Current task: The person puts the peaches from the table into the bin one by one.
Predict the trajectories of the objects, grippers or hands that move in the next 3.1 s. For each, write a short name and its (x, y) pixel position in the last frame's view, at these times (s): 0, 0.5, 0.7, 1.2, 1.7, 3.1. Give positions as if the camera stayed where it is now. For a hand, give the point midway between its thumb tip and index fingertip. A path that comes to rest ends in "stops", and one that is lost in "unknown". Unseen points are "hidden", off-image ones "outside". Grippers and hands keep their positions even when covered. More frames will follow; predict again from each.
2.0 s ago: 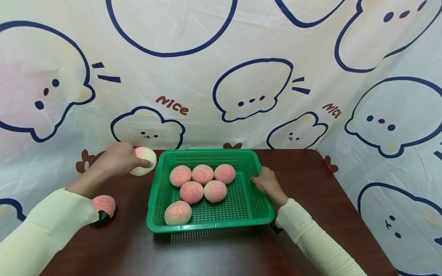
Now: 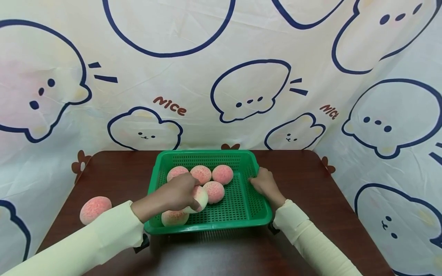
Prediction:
pale yellow and pink peach: (194, 199) (197, 202) (197, 203) (200, 206) (201, 209) (202, 213)
left hand: (197, 203) (198, 206) (199, 208) (200, 211) (201, 213) (193, 197)

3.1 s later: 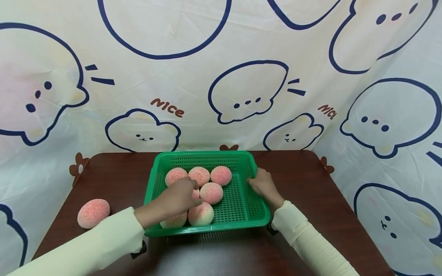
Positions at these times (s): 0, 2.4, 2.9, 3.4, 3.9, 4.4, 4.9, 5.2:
pink peach: (94, 213) hidden hidden (113, 176) (144, 172) (171, 177) (197, 182) (212, 191)

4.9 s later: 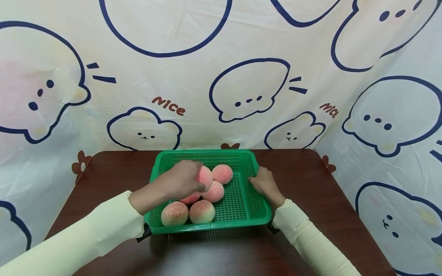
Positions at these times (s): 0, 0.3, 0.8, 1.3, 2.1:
pink peach: (198, 180) (213, 189) (223, 198) (227, 205) hidden
left hand: (201, 181) (215, 187) (222, 203) (223, 207) unknown

